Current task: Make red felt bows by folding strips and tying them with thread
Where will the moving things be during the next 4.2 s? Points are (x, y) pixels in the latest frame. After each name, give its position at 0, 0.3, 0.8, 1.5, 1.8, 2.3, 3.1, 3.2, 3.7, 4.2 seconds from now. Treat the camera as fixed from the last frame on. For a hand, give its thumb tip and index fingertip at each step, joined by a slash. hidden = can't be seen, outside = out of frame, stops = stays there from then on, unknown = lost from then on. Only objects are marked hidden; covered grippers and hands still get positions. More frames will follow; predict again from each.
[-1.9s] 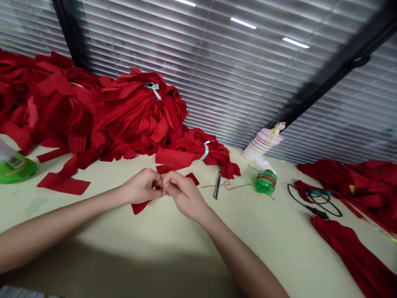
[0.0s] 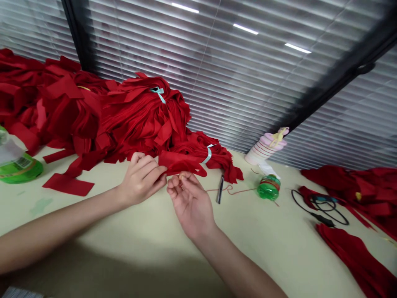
folded red felt strip: (164, 173) (164, 174) (164, 180) (180, 192) (174, 199) (165, 175) (162, 176) (161, 179) (167, 205) (166, 176)
left hand: (163, 174)/(166, 172) (164, 175)/(167, 173) (170, 174)/(171, 175) (170, 194)/(175, 194) (163, 197)/(164, 204) (163, 179)/(164, 181) (168, 171)/(167, 177) (169, 173)/(170, 179) (160, 203)/(162, 212) (167, 177)/(170, 179)
right hand: (180, 178)/(184, 181) (177, 179)/(182, 182) (181, 174)/(186, 175) (181, 179)/(183, 179) (173, 189)/(173, 195) (172, 183)/(171, 191) (182, 175)/(184, 181) (183, 175)/(187, 179) (173, 202)/(171, 207) (174, 184)/(171, 188)

